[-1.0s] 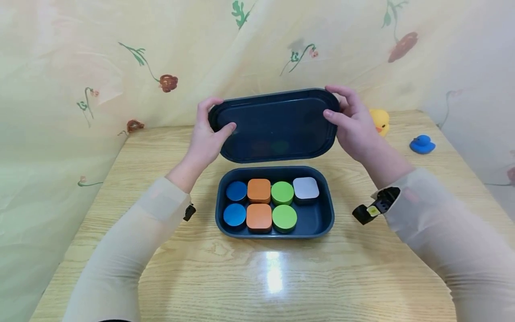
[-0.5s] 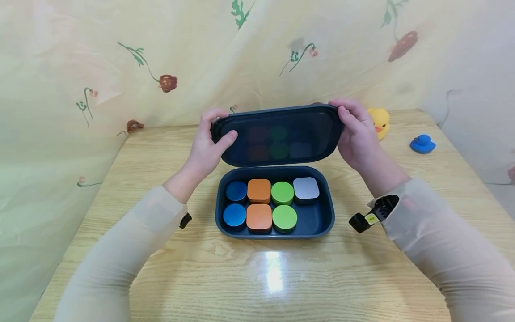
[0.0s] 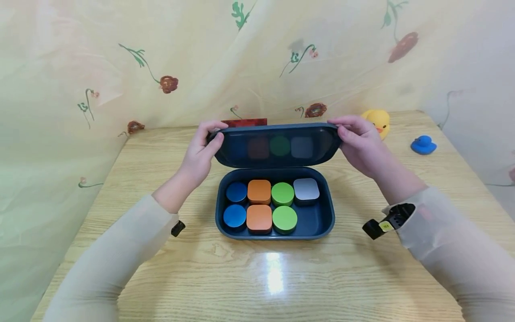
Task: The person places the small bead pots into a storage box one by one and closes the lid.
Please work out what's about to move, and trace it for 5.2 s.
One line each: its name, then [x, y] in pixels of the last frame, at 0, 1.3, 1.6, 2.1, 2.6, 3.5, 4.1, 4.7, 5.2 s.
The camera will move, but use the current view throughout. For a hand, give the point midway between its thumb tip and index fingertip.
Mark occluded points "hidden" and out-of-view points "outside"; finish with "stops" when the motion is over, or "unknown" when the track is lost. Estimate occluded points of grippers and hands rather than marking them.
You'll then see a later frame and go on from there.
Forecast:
dark blue storage box lid: [275, 146] [274, 175] [274, 183] [274, 192] [273, 198] stops
left hand: [232, 131] [232, 185] [234, 199] [235, 219] [236, 231] [240, 226] [235, 188] [237, 197] [238, 198]
right hand: [344, 126] [340, 176] [341, 190] [336, 211] [332, 228] [333, 228] [324, 188] [327, 195] [324, 195]

